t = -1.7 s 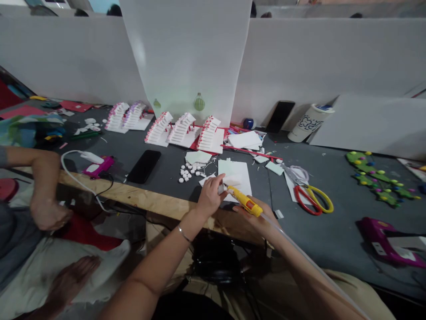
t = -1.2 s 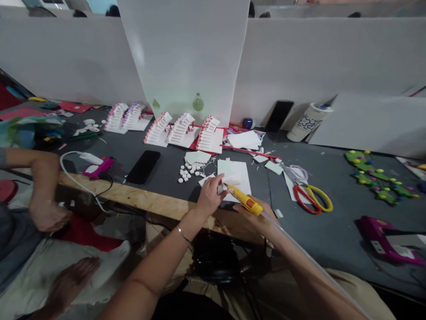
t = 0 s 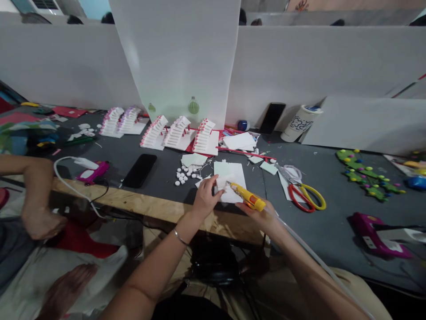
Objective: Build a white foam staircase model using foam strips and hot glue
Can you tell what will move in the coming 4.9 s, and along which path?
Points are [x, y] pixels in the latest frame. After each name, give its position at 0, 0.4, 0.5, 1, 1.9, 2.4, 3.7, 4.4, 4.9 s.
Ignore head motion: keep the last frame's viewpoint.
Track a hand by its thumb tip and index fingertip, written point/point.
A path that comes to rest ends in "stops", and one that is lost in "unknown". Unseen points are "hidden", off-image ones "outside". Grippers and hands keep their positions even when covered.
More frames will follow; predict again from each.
yellow hot glue gun: [249, 197] [252, 196] [253, 195] [261, 190] [263, 183] stops
left hand: [221, 190]/[218, 176] [222, 190]/[218, 176] [221, 190]/[217, 176] [222, 191]/[218, 177] [220, 192]/[218, 179] [222, 191]/[223, 177] [220, 189]/[221, 175] [220, 189]/[221, 175] [202, 175]/[202, 168]
right hand: [236, 204]/[243, 206] [239, 201]/[245, 204] [240, 201]/[247, 205] [249, 196]/[255, 201] [270, 191]/[271, 191] [240, 205]/[230, 196] [239, 205]/[229, 196] [237, 203]/[228, 188] [238, 204]/[228, 190]

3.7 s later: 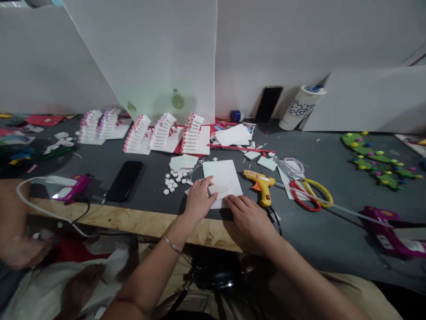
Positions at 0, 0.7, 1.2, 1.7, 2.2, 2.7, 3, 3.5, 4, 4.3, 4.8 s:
white foam strip: [188, 191] [188, 191] [188, 191] [195, 191] [213, 185] [216, 184] stops
left hand: [214, 194]/[214, 178] [215, 194]/[214, 178] [191, 183]/[191, 175] [192, 198]/[191, 192] [211, 191]/[211, 182] stops
right hand: [236, 211]/[225, 201] [234, 209]/[222, 193] [235, 210]/[223, 196] [234, 209]/[226, 201] [233, 210]/[222, 200] [234, 210]/[222, 199] [234, 210]/[222, 199] [234, 209]/[222, 199] [233, 206]/[226, 195] [234, 206]/[222, 193] [234, 207]/[222, 194]

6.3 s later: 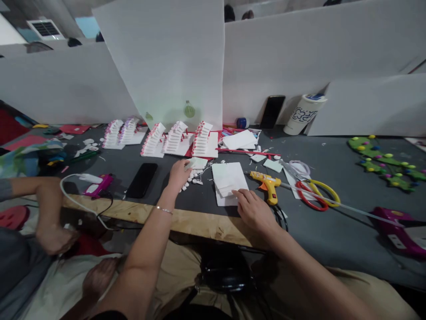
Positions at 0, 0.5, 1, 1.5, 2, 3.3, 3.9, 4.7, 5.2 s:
yellow hot glue gun: [268, 183] [266, 183] [268, 181] [283, 173] [242, 205] [222, 224] [222, 223] [224, 222] [260, 192]
white foam strip: [196, 164] [205, 173] [204, 194] [205, 194] [208, 194] [214, 198] [215, 197] [214, 196] [199, 193]
left hand: [190, 169]/[190, 164] [205, 174]/[206, 172] [202, 195]/[202, 187] [202, 201]/[202, 191] [204, 203]/[200, 190] [206, 209]/[205, 193] [206, 209]/[205, 193] [206, 207]/[203, 192] [202, 194]/[194, 180]
right hand: [240, 202]/[231, 192] [266, 192]/[279, 195] [269, 187]/[273, 189] [276, 182]/[278, 182] [238, 217]/[240, 214] [220, 232]/[230, 233] [219, 232]/[231, 232] [220, 232]/[232, 232] [246, 197]/[253, 203]

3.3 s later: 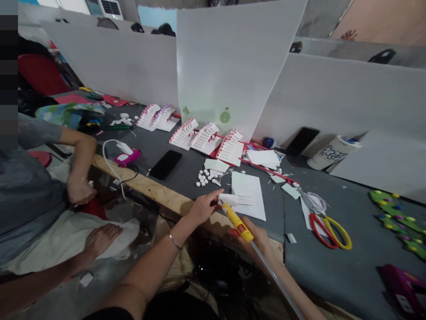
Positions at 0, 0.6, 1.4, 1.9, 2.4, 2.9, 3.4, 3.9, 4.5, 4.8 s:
yellow hot glue gun: [238, 223] [238, 222] [240, 222] [282, 206] [285, 205] [265, 208] [257, 207] [256, 207] stops
white foam strip: [228, 199] [229, 199] [228, 198] [215, 190] [210, 190] stops
left hand: [221, 206]/[223, 192] [220, 206]/[222, 192] [220, 204]/[221, 190] [221, 192]/[217, 176] [242, 204]/[235, 189] [238, 199]/[238, 188] [239, 197]/[240, 186] stops
right hand: [232, 230]/[242, 234] [233, 229]/[242, 234] [233, 230]/[243, 234] [268, 207]/[269, 215] [271, 205]/[271, 215] [252, 213]/[255, 216] [245, 211]/[248, 214] stops

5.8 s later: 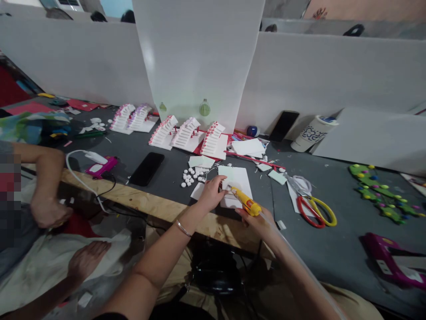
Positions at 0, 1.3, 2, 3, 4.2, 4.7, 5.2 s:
yellow hot glue gun: [247, 202] [256, 199] [256, 200] [242, 202] [249, 203] [255, 201] [265, 198]
right hand: [236, 209]/[240, 210] [247, 206]/[253, 212] [248, 205]/[251, 207] [235, 206]/[244, 215] [240, 206]/[247, 216] [246, 205]/[250, 214] [255, 202]/[260, 212]

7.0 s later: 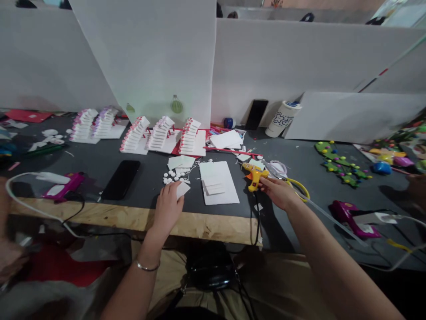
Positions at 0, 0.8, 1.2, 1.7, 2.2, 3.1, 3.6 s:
stepped white foam assembly: [214, 184] [213, 182] [215, 180] [223, 169] [226, 169] [229, 166] [229, 166]
white foam strip: [182, 189] [193, 174] [202, 167] [207, 159] [215, 163] [219, 164] [219, 164]
left hand: [180, 196]/[181, 184] [197, 178]/[195, 169] [206, 168]/[207, 162] [207, 157]/[205, 161] [214, 162]/[209, 168] [219, 164]/[209, 172] [219, 164]/[209, 172]
right hand: [257, 178]/[257, 180] [219, 188]/[224, 186] [217, 180]/[224, 179] [226, 167]/[225, 167] [226, 170]/[226, 170] [229, 167]/[228, 168] [229, 166]/[229, 168]

